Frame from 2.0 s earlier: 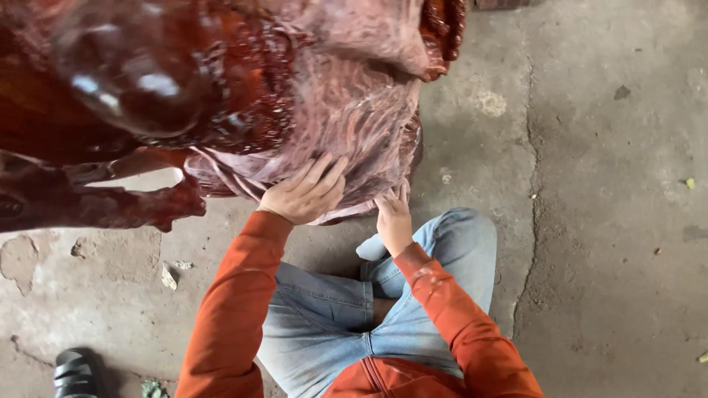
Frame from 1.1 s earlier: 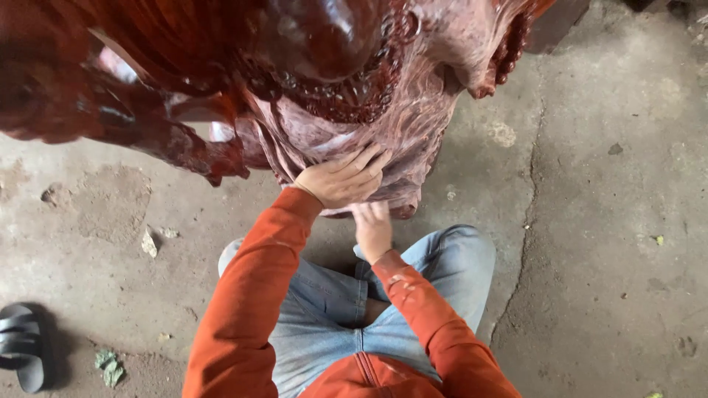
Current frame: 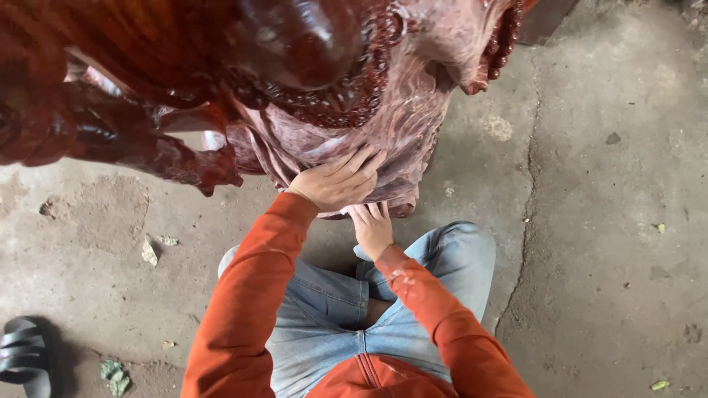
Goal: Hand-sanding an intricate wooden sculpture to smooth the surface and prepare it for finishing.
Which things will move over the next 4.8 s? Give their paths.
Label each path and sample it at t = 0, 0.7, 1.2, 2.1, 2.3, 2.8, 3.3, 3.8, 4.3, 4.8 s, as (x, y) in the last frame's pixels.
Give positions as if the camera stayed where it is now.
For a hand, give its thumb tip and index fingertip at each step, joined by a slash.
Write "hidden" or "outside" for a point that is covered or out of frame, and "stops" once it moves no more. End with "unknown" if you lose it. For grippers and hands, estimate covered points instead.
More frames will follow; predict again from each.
small folded piece of sandpaper: (347, 210) hidden hidden (442, 174) (427, 172) (427, 168) (427, 176) (433, 174) (433, 181) (428, 177)
left hand: (369, 185)/(373, 166) (382, 178)/(386, 156) (389, 179)/(402, 155) (391, 175)/(395, 156) (390, 176)/(394, 158) (391, 177)/(400, 157) (388, 183)/(404, 156) (388, 184)/(405, 156) (384, 183)/(399, 157) (383, 184)/(398, 159)
right hand: (350, 210)/(346, 201) (412, 194)/(414, 183) (412, 184)/(411, 183) (444, 174)/(444, 177) (431, 167)/(429, 171) (433, 165)/(429, 171) (420, 182)/(421, 188) (432, 172)/(429, 180) (439, 179)/(436, 183) (433, 185)/(428, 176)

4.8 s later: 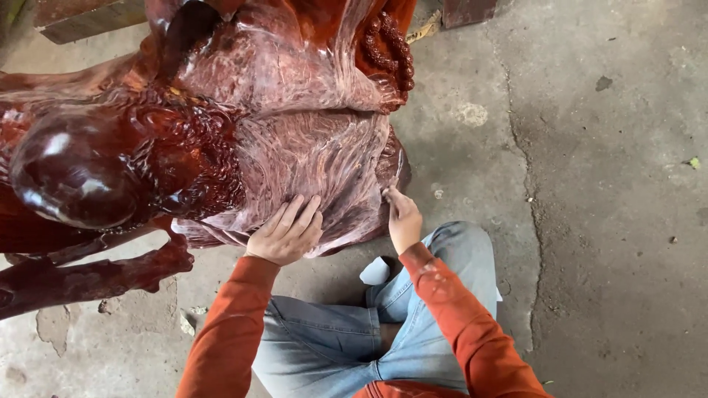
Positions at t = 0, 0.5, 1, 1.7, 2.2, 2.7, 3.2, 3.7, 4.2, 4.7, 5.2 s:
small folded piece of sandpaper: (386, 193) (386, 192) (382, 191) hidden hidden hidden hidden hidden hidden (365, 156) (364, 162)
left hand: (316, 236)/(323, 208) (319, 233)/(324, 206) (318, 232)/(323, 206) (306, 241)/(309, 214) (297, 243)/(304, 218) (296, 245)/(303, 222) (294, 245)/(307, 223) (299, 245)/(306, 226) (300, 247)/(305, 228) (301, 250)/(307, 230) (303, 246)/(312, 227)
right hand: (394, 199)/(385, 194) (392, 203)/(381, 191) (384, 206)/(372, 198) (386, 214)/(375, 199) (341, 251)/(318, 240) (365, 247)/(342, 234) (345, 254)/(317, 250) (362, 205)/(340, 190) (357, 195)/(338, 194) (380, 168)/(360, 155) (370, 167)/(353, 164)

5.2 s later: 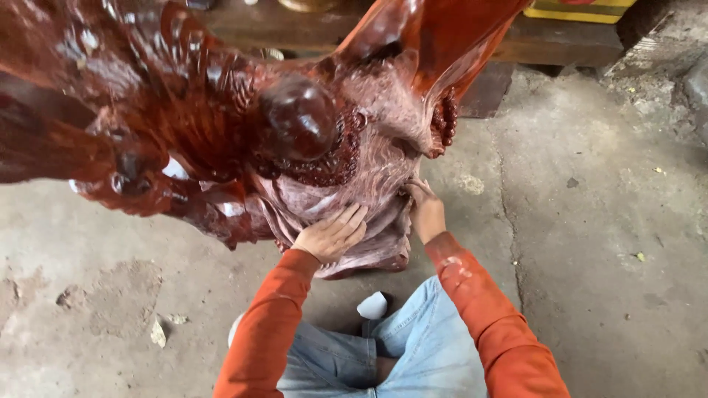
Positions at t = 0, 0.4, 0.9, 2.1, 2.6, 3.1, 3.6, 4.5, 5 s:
small folded piece of sandpaper: (407, 188) (405, 191) (416, 183) (422, 168) (426, 196) (431, 223) (426, 227) (425, 196) (423, 193)
left hand: (352, 235)/(364, 221) (354, 235)/(366, 221) (357, 234)/(366, 222) (359, 227)/(371, 215) (363, 229)/(374, 216) (365, 229)/(376, 218) (370, 225)/(377, 215) (367, 225)/(373, 212) (362, 224)/(363, 214)
right hand: (414, 191)/(401, 185) (416, 207)/(407, 186) (417, 196)/(410, 180) (418, 188)/(419, 163) (421, 189)/(420, 188) (433, 226)/(433, 218) (430, 223)/(428, 222) (418, 189)/(418, 190) (419, 187)/(423, 185)

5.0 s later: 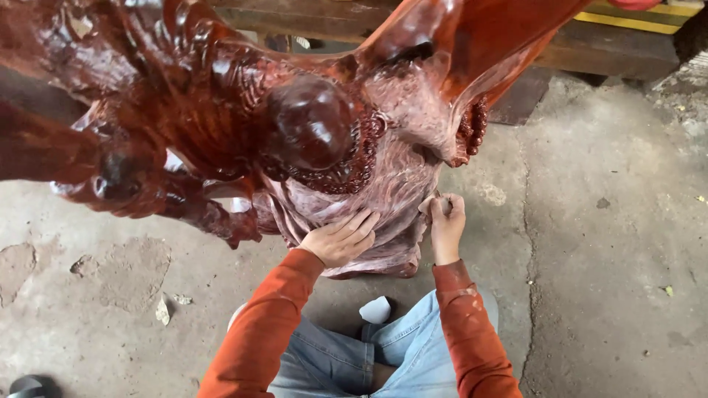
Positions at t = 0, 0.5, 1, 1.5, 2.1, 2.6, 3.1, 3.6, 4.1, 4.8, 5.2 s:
small folded piece of sandpaper: (438, 206) (437, 203) (436, 211) (449, 218) (441, 215) (434, 211) (436, 209) (438, 208) (440, 207) (437, 215) (426, 232)
right hand: (434, 199)/(439, 198) (430, 197)/(439, 191) (433, 209)/(438, 202) (436, 213)/(437, 216) (432, 206)/(432, 215) (430, 205)/(429, 207) (433, 192)/(433, 193) (431, 193)/(433, 197) (435, 195)/(433, 197) (431, 203)/(432, 207) (419, 221)/(419, 224)

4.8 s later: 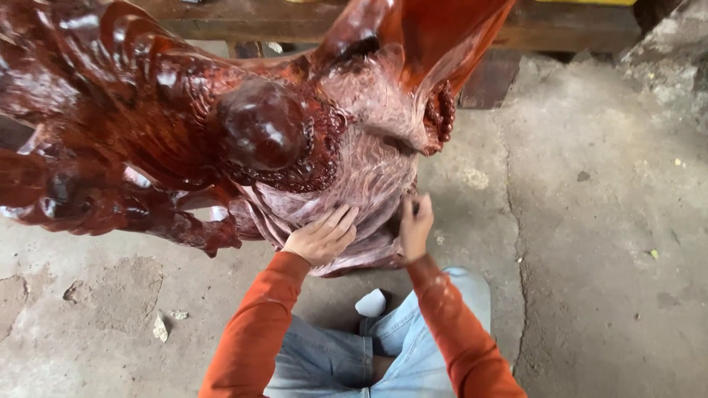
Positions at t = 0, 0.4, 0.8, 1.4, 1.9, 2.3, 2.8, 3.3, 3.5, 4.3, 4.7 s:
small folded piece of sandpaper: (413, 206) (404, 223) (390, 231) (400, 221) hidden hidden hidden (425, 222) (422, 229) (410, 226) (418, 222)
left hand: (347, 235)/(352, 223) (348, 236)/(352, 224) (347, 236)/(352, 223) (346, 236)/(352, 223) (346, 239)/(351, 225) (344, 239)/(350, 226) (345, 237)/(350, 225) (352, 238)/(358, 223) (358, 238)/(364, 223) (367, 240)/(366, 223) (380, 232)/(373, 220)
right hand: (405, 195)/(407, 199) (395, 214)/(396, 216) (381, 221)/(386, 222) (391, 210)/(394, 217) (381, 222)/(385, 221) (391, 215)/(391, 214) (380, 224)/(385, 220) (424, 213)/(425, 220) (421, 217)/(421, 225) (403, 218)/(401, 222) (414, 213)/(411, 218)

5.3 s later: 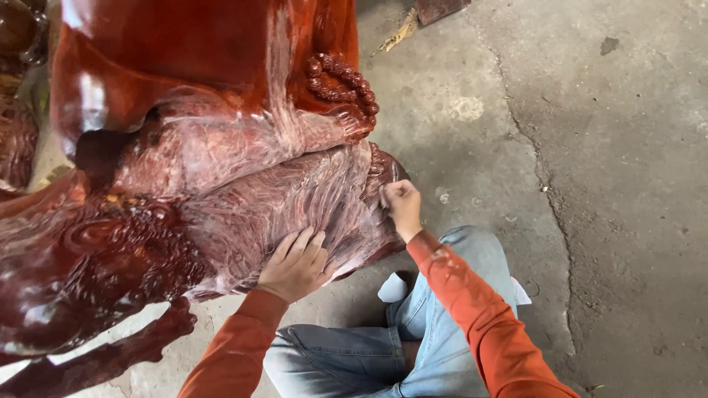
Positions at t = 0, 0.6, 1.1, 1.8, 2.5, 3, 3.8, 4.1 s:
right hand: (383, 188)/(383, 190) (375, 194)/(370, 196) (366, 212)/(367, 214) (386, 195)/(372, 192) (374, 213)/(361, 209) (375, 197)/(364, 198) (393, 193)/(380, 188) (392, 202)/(379, 193)

